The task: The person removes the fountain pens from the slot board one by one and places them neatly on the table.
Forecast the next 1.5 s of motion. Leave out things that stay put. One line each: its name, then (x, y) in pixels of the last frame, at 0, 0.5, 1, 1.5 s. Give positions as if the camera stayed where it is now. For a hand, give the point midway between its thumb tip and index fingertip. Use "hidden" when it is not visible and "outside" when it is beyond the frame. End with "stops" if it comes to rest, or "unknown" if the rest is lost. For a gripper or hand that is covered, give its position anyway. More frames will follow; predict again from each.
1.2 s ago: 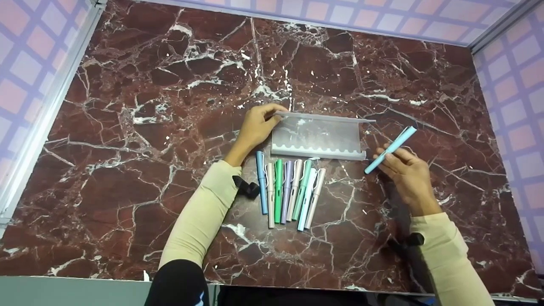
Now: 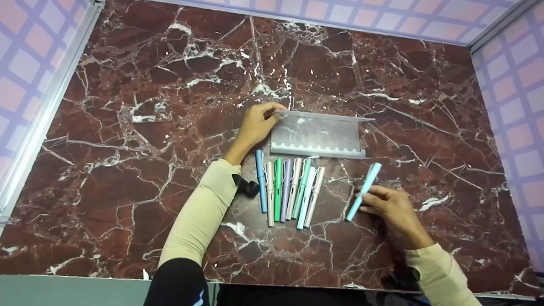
light blue fountain pen: (364, 192) (342, 193) (332, 195) (326, 198)
right hand: (356, 188) (335, 192) (326, 194) (322, 196)

